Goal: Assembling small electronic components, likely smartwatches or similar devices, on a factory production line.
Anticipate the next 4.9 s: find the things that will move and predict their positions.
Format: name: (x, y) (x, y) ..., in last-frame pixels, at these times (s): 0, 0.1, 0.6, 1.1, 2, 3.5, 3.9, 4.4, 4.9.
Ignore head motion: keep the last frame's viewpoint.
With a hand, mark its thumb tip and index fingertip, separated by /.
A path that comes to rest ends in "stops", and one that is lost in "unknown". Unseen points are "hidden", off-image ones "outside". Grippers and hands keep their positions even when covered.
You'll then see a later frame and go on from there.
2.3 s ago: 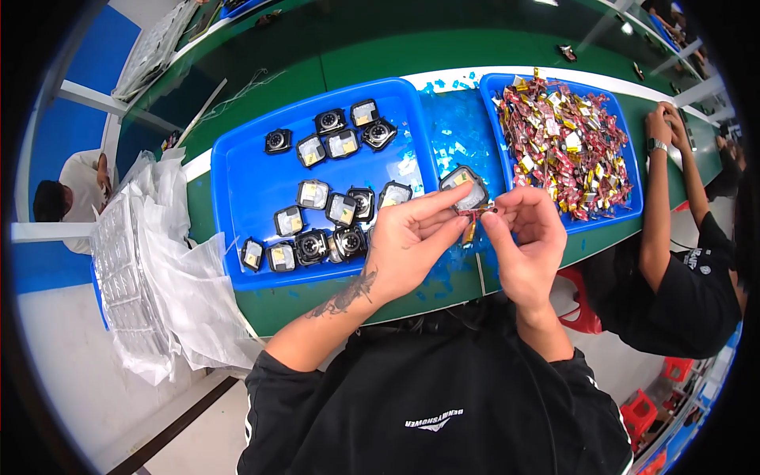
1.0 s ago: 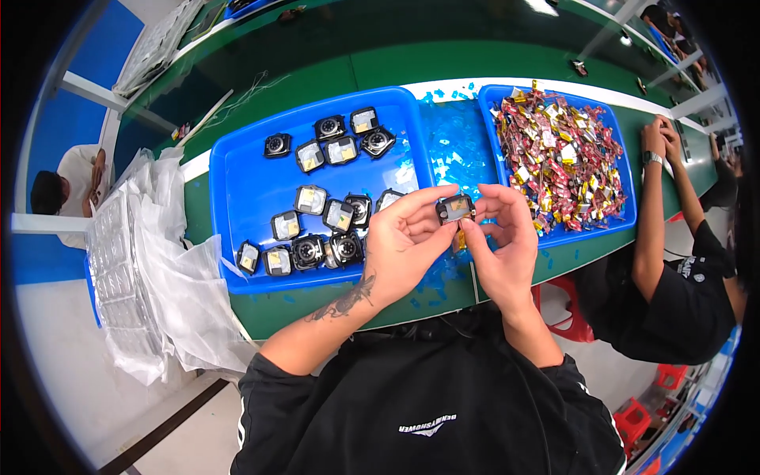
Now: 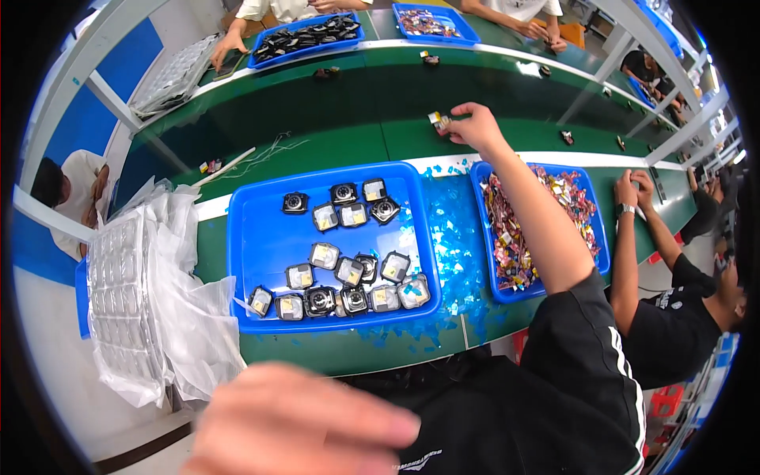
black smartwatch case: (445, 125) (447, 134) (467, 135) (514, 140) stops
black smartwatch case: (374, 190) (374, 190) (374, 190) (384, 218) (403, 267) (424, 273) (408, 257) (441, 261) (454, 264)
red circuit board with battery: (437, 120) (439, 132) (461, 132) (512, 136) stops
red circuit board with battery: hidden hidden hidden hidden hidden (459, 270) (480, 269) (458, 286) (452, 285)
right hand: (445, 127)/(450, 114) (443, 137)/(455, 122) (438, 130)/(439, 114) (372, 230)/(372, 218) (569, 241)/(569, 236) (471, 265)/(463, 231) (501, 270)/(507, 255) (453, 282)/(455, 270) (459, 279)/(462, 272)

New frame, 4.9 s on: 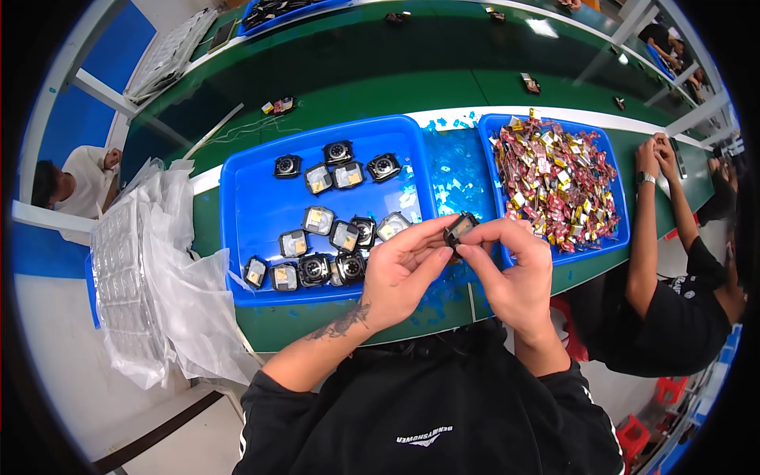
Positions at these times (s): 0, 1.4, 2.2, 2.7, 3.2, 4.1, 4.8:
black smartwatch case: (461, 230) (450, 241) (454, 239) (450, 240) (427, 128) (476, 80) (476, 80)
black smartwatch case: (318, 220) (318, 220) (318, 220) (318, 220) (330, 206) (353, 179) (370, 188)
red circuit board with battery: (458, 254) (462, 263) (461, 239) (460, 245) (415, 138) (471, 77) (471, 77)
red circuit board with battery: hidden hidden hidden hidden hidden (531, 121) (569, 215)
left hand: (447, 254)/(453, 214) (445, 260)/(464, 242) (446, 260)/(449, 230) (448, 257)/(448, 214) (339, 210)/(336, 185) (346, 171)/(347, 155) (376, 197)/(379, 166)
right hand: (466, 248)/(469, 240) (478, 262)/(479, 250) (465, 252)/(479, 227) (463, 255)/(478, 218) (448, 137)/(450, 101) (534, 144)/(535, 141) (570, 217)/(573, 216)

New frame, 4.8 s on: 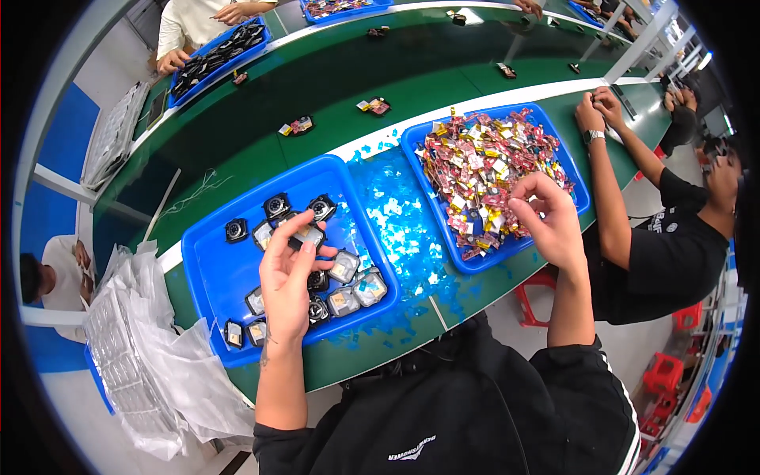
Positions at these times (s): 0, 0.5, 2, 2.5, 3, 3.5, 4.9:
black smartwatch case: (308, 235) (382, 265) (361, 269) (354, 260) (361, 256) (366, 250) (361, 253)
red circuit board with battery: (511, 202) (413, 281) (390, 276) (383, 262) (392, 286) (384, 272) (389, 272)
left hand: (314, 243)/(310, 212) (412, 294)/(413, 277) (394, 287)/(393, 273) (389, 277)/(387, 269) (385, 271)/(392, 248) (377, 273)/(369, 224) (378, 273)/(385, 250)
right hand: (512, 203)/(515, 201) (419, 280)/(422, 267) (399, 273)/(400, 267) (418, 264)/(418, 257) (410, 265)/(407, 254) (383, 261)/(380, 253) (405, 269)/(401, 260)

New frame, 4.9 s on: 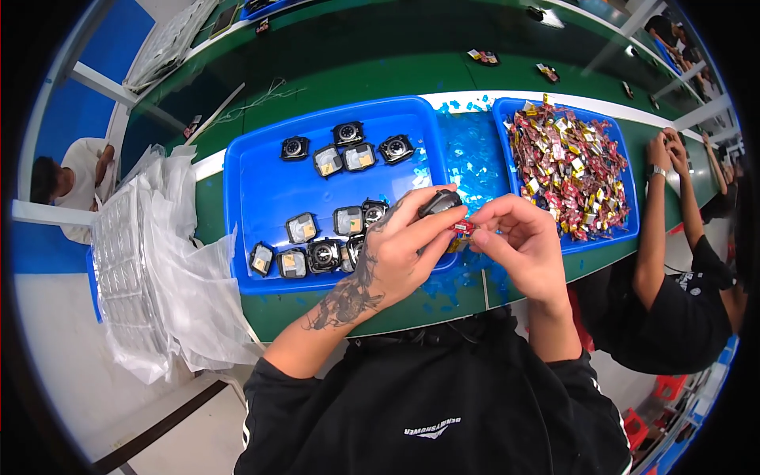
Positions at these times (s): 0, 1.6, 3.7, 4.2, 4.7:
black smartwatch case: (439, 204) (439, 211) (552, 71) stops
black smartwatch case: (261, 258) (261, 258) (448, 202) (449, 211) (443, 213)
red circuit board with battery: (463, 232) (447, 209) (550, 67) stops
left hand: (445, 231)/(462, 208) (448, 233)/(441, 197) (476, 239)/(474, 228) (474, 256)/(472, 246) (470, 244)/(466, 233)
right hand: (478, 234)/(476, 223) (454, 226)/(460, 185) (481, 246)/(489, 231) (493, 235)/(495, 238) (490, 207)/(493, 197)

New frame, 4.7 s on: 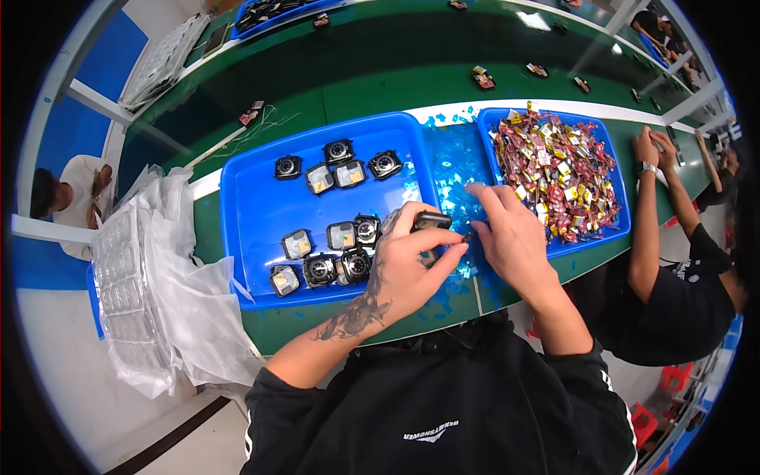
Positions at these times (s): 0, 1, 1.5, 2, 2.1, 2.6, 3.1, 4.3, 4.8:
black smartwatch case: (431, 223) (446, 214) (447, 219) (457, 219) (457, 218) (456, 216) (457, 225) stops
red circuit board with battery: (464, 241) (452, 251) (464, 250) (460, 255) (460, 254) (459, 251) (461, 257) (466, 254) (468, 243)
left hand: (460, 252)/(455, 242) (446, 251)/(429, 192) (427, 221)/(435, 199) (443, 242)/(449, 203) (443, 244)/(449, 203) (442, 242)/(447, 201) (442, 246)/(448, 209) (445, 254)/(455, 235) (452, 247)/(460, 215)
right hand: (479, 215)/(481, 204) (456, 228)/(452, 214) (462, 246)/(459, 227) (461, 241)/(461, 229) (464, 238)/(465, 228) (458, 234)/(462, 225) (455, 239)/(484, 239) (481, 241)/(482, 237) (465, 237)/(482, 209)

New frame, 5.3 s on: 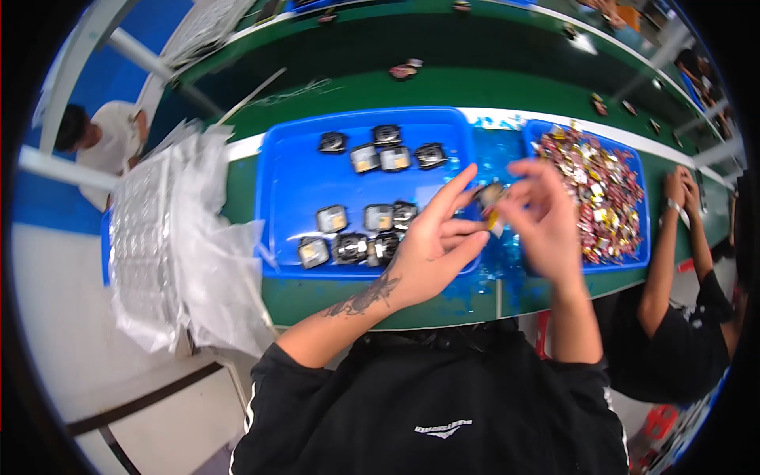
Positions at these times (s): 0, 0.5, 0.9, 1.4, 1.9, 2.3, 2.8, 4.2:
black smartwatch case: (492, 196) (504, 89) (569, 99) stops
black smartwatch case: (332, 218) (334, 218) (392, 166) (464, 183) (451, 194) (453, 199) (492, 235) (476, 209)
red circuit board with battery: (493, 216) (499, 82) (568, 94) stops
red circuit board with battery: hidden hidden hidden hidden hidden (596, 197) (511, 268) (526, 234)
left hand: (483, 237)/(471, 174) (335, 222)/(331, 202) (393, 166)/(397, 150) (467, 187)/(466, 159) (453, 201)/(463, 191) (458, 207)/(465, 197) (512, 285)/(512, 255) (476, 223)/(480, 179)
right hand: (498, 206)/(511, 171) (493, 100)/(506, 89) (563, 98)/(566, 93) (563, 227)/(580, 225) (602, 238)/(604, 241) (599, 200)/(606, 199) (526, 253)/(528, 249) (535, 237)/(541, 227)

